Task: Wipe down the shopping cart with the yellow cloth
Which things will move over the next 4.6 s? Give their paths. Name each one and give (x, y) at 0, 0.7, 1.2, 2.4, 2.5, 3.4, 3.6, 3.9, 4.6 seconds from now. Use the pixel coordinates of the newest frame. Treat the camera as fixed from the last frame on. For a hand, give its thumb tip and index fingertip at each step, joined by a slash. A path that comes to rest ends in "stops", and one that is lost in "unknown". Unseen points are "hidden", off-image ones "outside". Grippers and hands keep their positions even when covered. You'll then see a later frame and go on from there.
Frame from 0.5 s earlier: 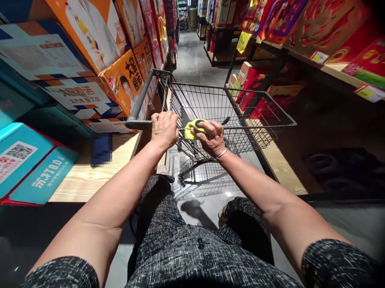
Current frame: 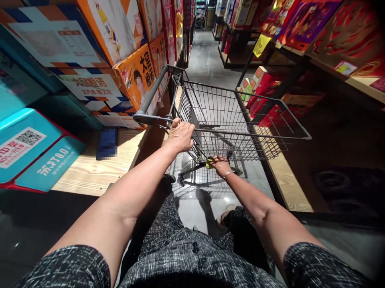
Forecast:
black wire shopping cart: (215, 124) (213, 123) (214, 120) (215, 122) (213, 122) (216, 119) (216, 121) (224, 125) (229, 123)
yellow cloth: (210, 163) (271, 133) (213, 132) (220, 162) (222, 154) (278, 139) (283, 147) (241, 151) (254, 144)
left hand: (191, 138)/(191, 132) (191, 137)/(189, 133) (199, 138)/(205, 130) (197, 138)/(201, 132) (199, 137)/(201, 133) (217, 143)/(219, 135) (217, 147)/(224, 136) (226, 145)/(226, 139) (229, 135)/(229, 137)
right hand: (213, 166)/(208, 165) (270, 142)/(267, 133) (215, 141)/(209, 133) (225, 163)/(222, 162) (228, 157)/(223, 157) (280, 144)/(276, 139) (285, 152)/(283, 145) (241, 159)/(237, 153) (252, 152)/(250, 149)

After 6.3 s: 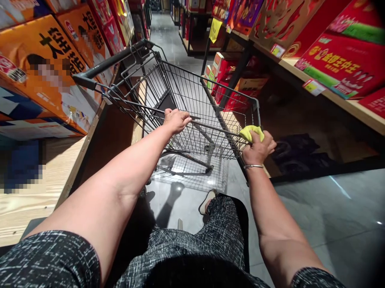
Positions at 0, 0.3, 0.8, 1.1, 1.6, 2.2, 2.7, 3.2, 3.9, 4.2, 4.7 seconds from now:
black wire shopping cart: (183, 108) (185, 107) (188, 105) (189, 102) (188, 102) (187, 102) (185, 102) (191, 106) (188, 110) (185, 110) (179, 113)
yellow cloth: (251, 134) (211, 131) (210, 157) (228, 134) (216, 152) (223, 146) (248, 127) (200, 163) (186, 166) (177, 166) (221, 148)
left hand: (191, 118)/(187, 123) (191, 114)/(185, 122) (186, 111)/(181, 117) (185, 106)/(177, 113) (182, 106)/(175, 113) (217, 130)/(216, 131) (214, 131)/(208, 133) (207, 146)/(203, 144) (191, 147)/(185, 153) (178, 140)/(180, 143) (170, 142)/(167, 147)
right hand: (248, 143)/(249, 131) (212, 143)/(207, 135) (214, 159)/(210, 157) (227, 143)/(225, 137) (221, 158)/(215, 153) (227, 155)/(221, 146) (251, 135)/(246, 129) (203, 171)/(196, 165) (192, 171)/(185, 169) (182, 173)/(173, 168) (225, 158)/(219, 148)

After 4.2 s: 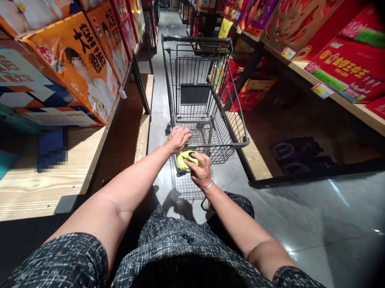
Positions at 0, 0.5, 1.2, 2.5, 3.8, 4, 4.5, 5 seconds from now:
black wire shopping cart: (199, 106) (194, 109) (192, 111) (193, 112) (189, 108) (189, 107) (183, 108) (180, 107)
yellow cloth: (186, 159) (230, 144) (179, 169) (203, 155) (189, 144) (206, 143) (187, 150) (189, 147)
left hand: (190, 134)/(191, 138) (183, 136)/(179, 141) (182, 142)/(174, 148) (181, 145)/(175, 148) (165, 145)/(170, 129) (166, 146)/(168, 131) (169, 144)/(179, 142) (179, 144)/(180, 144)
right hand: (192, 167)/(183, 161) (234, 154)/(228, 145) (181, 175)/(176, 174) (204, 162)/(202, 160) (197, 153)/(187, 144) (213, 156)/(205, 144) (182, 164)/(177, 160) (192, 158)/(184, 153)

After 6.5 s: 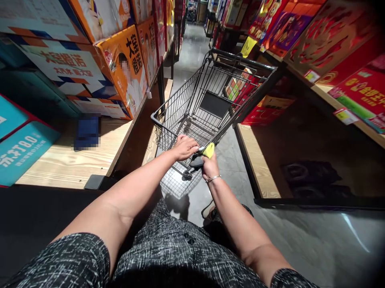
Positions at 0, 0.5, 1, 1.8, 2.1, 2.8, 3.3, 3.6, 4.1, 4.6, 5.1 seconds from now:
black wire shopping cart: (202, 111) (200, 112) (200, 112) (225, 117) (224, 124) (225, 129) stops
yellow cloth: (209, 150) (205, 135) (214, 128) (198, 142) (184, 154) (186, 154) (190, 145) (193, 148) (202, 151) (198, 157) (223, 126)
left hand: (198, 147)/(198, 150) (198, 156)/(194, 151) (198, 152)/(191, 151) (183, 146)/(187, 144) (181, 140)/(181, 142) (176, 133)/(174, 136) (175, 132)/(173, 135) (175, 133)/(173, 135) (174, 132)/(177, 130) (184, 142)/(193, 131) (185, 140)/(191, 130)
right hand: (200, 155)/(203, 147) (212, 141)/(205, 137) (214, 132)/(211, 133) (201, 151)/(194, 145) (184, 162)/(179, 161) (186, 161)/(184, 160) (194, 151)/(191, 149) (194, 154)/(191, 152) (207, 154)/(203, 153) (202, 163)/(196, 160) (225, 136)/(221, 126)

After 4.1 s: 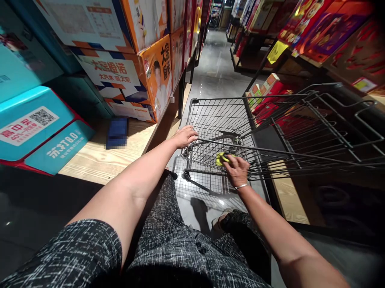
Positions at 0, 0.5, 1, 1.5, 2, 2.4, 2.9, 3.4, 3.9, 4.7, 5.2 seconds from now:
black wire shopping cart: (251, 138) (251, 139) (253, 138) (254, 137) (254, 136) (253, 136) (255, 133) (253, 130) (253, 130) (259, 131) (250, 133)
yellow cloth: (222, 159) (216, 165) (251, 136) (236, 136) (242, 137) (287, 143) (218, 155) (258, 149) (223, 168) (237, 170) (302, 147)
left hand: (196, 137)/(198, 136) (205, 149)/(215, 138) (206, 147)/(213, 137) (204, 145)/(209, 133) (216, 152)/(225, 135) (210, 145)/(219, 134) (214, 149)/(229, 134) (208, 143)/(222, 131) (206, 140)/(220, 128) (235, 152)/(249, 137) (232, 146)/(241, 137)
right hand: (227, 163)/(222, 162) (220, 172)/(213, 168) (252, 147)/(248, 136) (236, 146)/(231, 141) (243, 149)/(238, 138) (287, 157)/(282, 144) (220, 165)/(214, 161) (256, 156)/(252, 153) (222, 173)/(218, 171) (241, 178)/(235, 173) (306, 156)/(304, 145)

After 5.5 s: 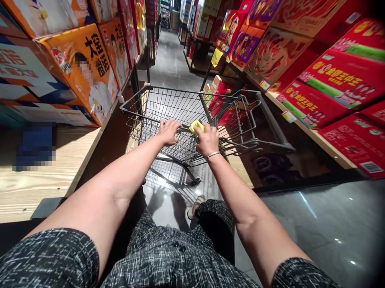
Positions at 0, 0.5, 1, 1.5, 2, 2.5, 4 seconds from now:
yellow cloth: (196, 126) (234, 139) (185, 161) (243, 143) (235, 152) (255, 147) hidden
left hand: (177, 139)/(182, 127) (179, 140)/(190, 126) (182, 141)/(194, 131) (183, 140)/(191, 130) (181, 135)/(185, 129) (202, 150)/(211, 138) (199, 144)/(192, 154)
right hand: (199, 138)/(193, 127) (234, 147)/(230, 142) (185, 168)/(181, 166) (242, 152)/(239, 146) (240, 160)/(235, 159) (256, 158)/(249, 146) (227, 128)/(222, 130)

